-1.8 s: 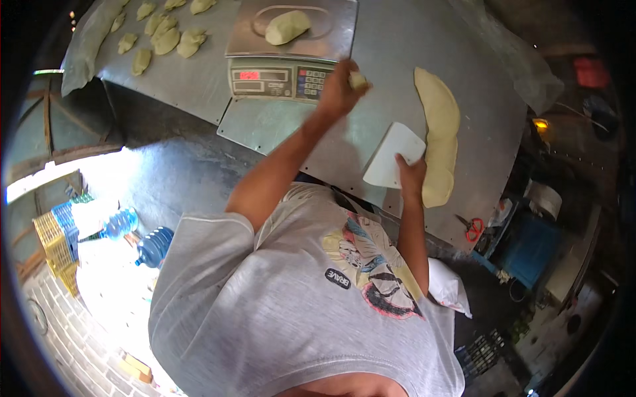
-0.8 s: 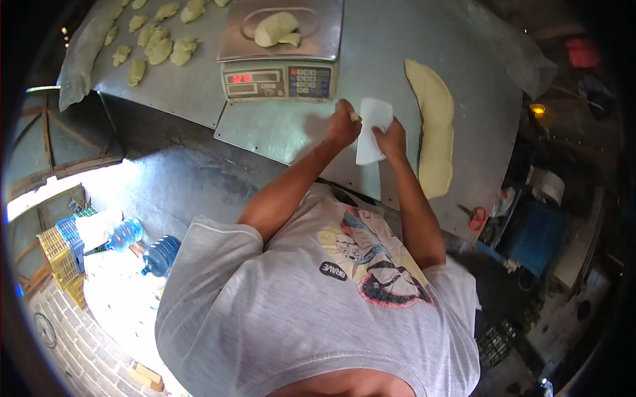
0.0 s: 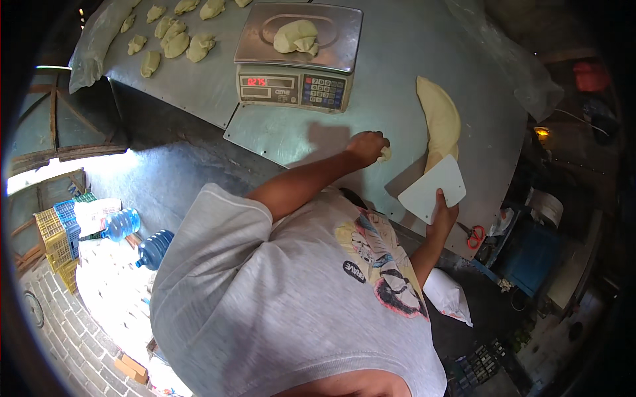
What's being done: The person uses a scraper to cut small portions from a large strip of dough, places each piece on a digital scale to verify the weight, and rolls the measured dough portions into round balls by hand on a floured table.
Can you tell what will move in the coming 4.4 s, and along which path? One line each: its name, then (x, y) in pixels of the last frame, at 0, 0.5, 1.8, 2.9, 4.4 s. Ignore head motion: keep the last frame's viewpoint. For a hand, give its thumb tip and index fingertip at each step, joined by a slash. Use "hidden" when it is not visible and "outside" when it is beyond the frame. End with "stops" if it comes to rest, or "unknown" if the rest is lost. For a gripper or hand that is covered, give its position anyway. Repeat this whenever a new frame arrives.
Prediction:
white plastic dough scraper: (432, 189) (423, 177) (407, 177) (394, 175) (441, 178)
small dough scrap: (384, 153) (379, 152) (301, 43) stops
left hand: (379, 151)/(385, 145) (371, 151)/(373, 146) (309, 44)/(304, 24) (316, 42)/(305, 27) (350, 128)/(353, 113)
right hand: (439, 188)/(448, 181) (428, 175)/(438, 167) (413, 175)/(425, 167) (398, 173)/(409, 164) (449, 180)/(451, 174)

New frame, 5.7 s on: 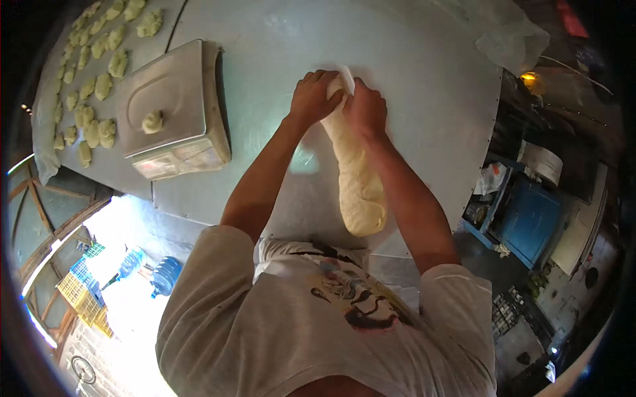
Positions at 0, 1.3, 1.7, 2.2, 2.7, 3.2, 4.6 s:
white plastic dough scraper: (347, 79) (291, 184) (295, 182) (351, 214) (349, 202) (349, 215) (333, 205)
long strip of dough: (355, 164) (352, 198) (342, 173) stops
dough portion: hidden (287, 186) (215, 143) (141, 91) (139, 102) (139, 102) (121, 106)
left hand: (340, 89)/(337, 72) (287, 202)/(271, 180) (224, 159)/(195, 136) (142, 94)/(122, 89) (168, 118)/(139, 116) (250, 174)/(245, 166) (130, 110)/(130, 107)
right hand: (350, 94)/(355, 87) (293, 184)/(293, 166) (296, 181)/(301, 166) (355, 214)/(370, 200) (353, 204)/(368, 187) (352, 216)/(366, 199) (326, 217)/(331, 196)

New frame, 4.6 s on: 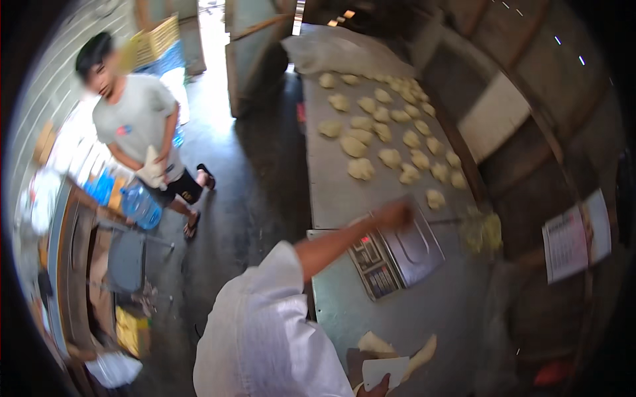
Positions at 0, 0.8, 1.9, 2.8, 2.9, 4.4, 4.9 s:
white plastic dough scraper: (384, 372) (345, 344) (296, 336) (299, 287) (308, 288) (400, 344) (372, 354)
long strip of dough: (415, 359) (415, 359) hidden hidden hidden (403, 371) (402, 369)
dough portion: hidden hidden hidden hidden hidden (361, 334) (417, 252)
left hand: (407, 218)/(405, 215) (285, 346)/(271, 344) (221, 359)/(222, 362) (216, 319)/(216, 319) (217, 313)/(217, 312) (352, 335)/(373, 325) (409, 262)/(418, 244)
right hand: (373, 373)/(386, 368) (352, 343)/(355, 332) (290, 338)/(291, 327) (310, 304)/(305, 290) (312, 305)/(308, 288) (392, 355)/(397, 353) (376, 357)/(384, 356)

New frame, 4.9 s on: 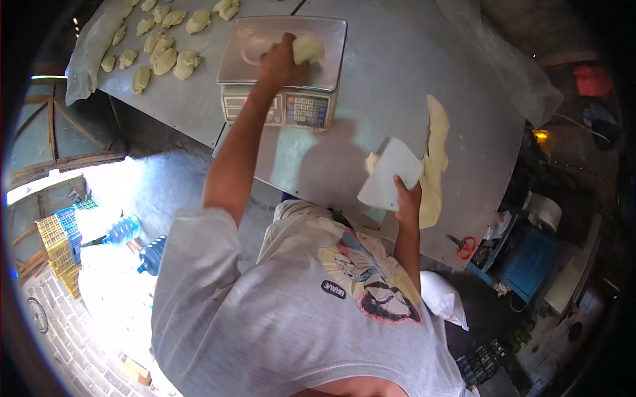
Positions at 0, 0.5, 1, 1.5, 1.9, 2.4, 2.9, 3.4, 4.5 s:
white plastic dough scraper: (390, 174) (381, 162) (409, 193) (370, 156) (402, 183) (399, 164) (404, 172) stops
long strip of dough: (434, 164) (428, 177) (439, 158) (432, 171) (438, 154) stops
dough portion: (307, 49) (286, 46) (286, 46) (286, 46) (286, 46) (286, 46) (286, 46) (286, 46) hidden
left hand: (312, 65)/(299, 43) (371, 165)/(371, 154) (349, 89)/(332, 67) (362, 158)/(357, 147) (326, 62)/(297, 47) (376, 159)/(374, 155) (380, 163)/(377, 156) (342, 96)/(339, 66) unknown
right hand: (395, 174)/(405, 164) (387, 162)/(397, 156) (414, 192)/(422, 180) (374, 155)/(383, 142) (407, 184)/(415, 171) (402, 166)/(412, 154) (405, 171)/(414, 162) (409, 176)/(418, 163) (408, 174)/(419, 164)

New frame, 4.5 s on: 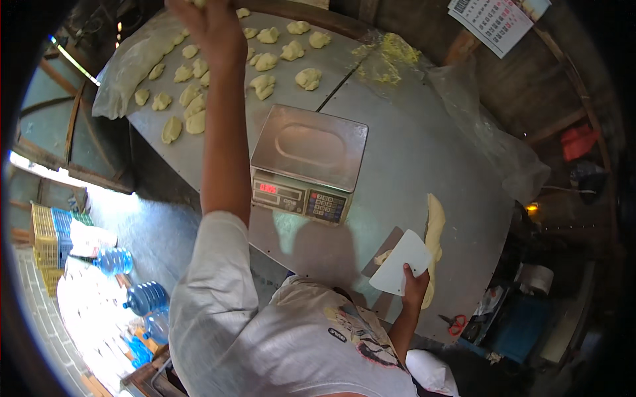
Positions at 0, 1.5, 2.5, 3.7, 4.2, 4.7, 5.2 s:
white plastic dough scraper: (400, 262) (386, 262) (391, 260) (397, 281) (420, 300) (411, 293) (405, 315)
long strip of dough: (433, 243) (429, 272) (427, 265) stops
dough portion: hidden (368, 271) (315, 149) (315, 149) (315, 149) (322, 139) (328, 212)
left hand: outside (364, 274)/(375, 255) (379, 257)/(378, 243) (361, 204)/(345, 192) (378, 246)/(382, 223) (331, 157)/(313, 128) (331, 210)/(331, 186)
right hand: (406, 264)/(415, 255) (384, 274)/(391, 265) (392, 262)/(403, 255) (401, 279)/(410, 268) (426, 299)/(434, 291) (433, 277)/(449, 278) (345, 241)/(351, 203)

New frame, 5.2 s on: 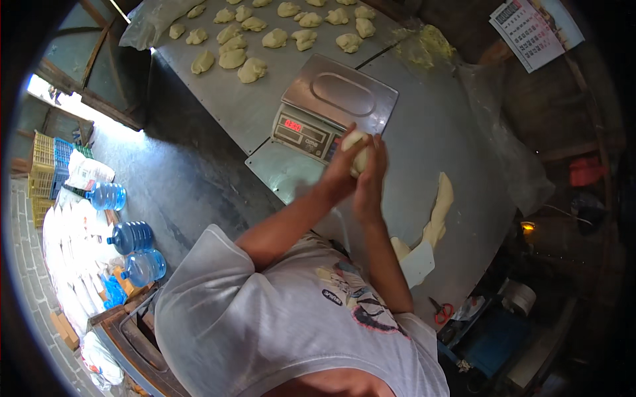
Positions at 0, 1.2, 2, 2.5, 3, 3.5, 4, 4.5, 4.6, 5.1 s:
white plastic dough scraper: (416, 264) hidden (422, 234) (409, 251) (412, 278) (401, 258) (431, 284) (400, 251) (406, 254) (393, 248)
long strip of dough: (435, 220) (435, 232) (430, 244) (438, 232) (429, 237) (460, 249) stops
dough portion: (356, 151) (240, 101) stops
dough portion: hidden hidden (385, 258) (399, 185) (360, 106) stops
left hand: (363, 144)/(365, 126) (390, 260)/(404, 246) (376, 264)/(382, 243) (389, 188)/(389, 160) (392, 262)/(400, 255) (396, 162)/(390, 147) (392, 197)/(389, 175) (385, 251)/(383, 243) (389, 237)/(385, 228) (374, 245)/(374, 238)
right hand: (374, 170)/(383, 141) (428, 263)/(427, 263) (418, 243)/(423, 240) (407, 253)/(415, 250) (410, 281)/(420, 277) (401, 262)/(408, 255) (431, 287)/(438, 281) (400, 255)/(407, 249) (405, 256)/(412, 249) (390, 255)/(399, 250)

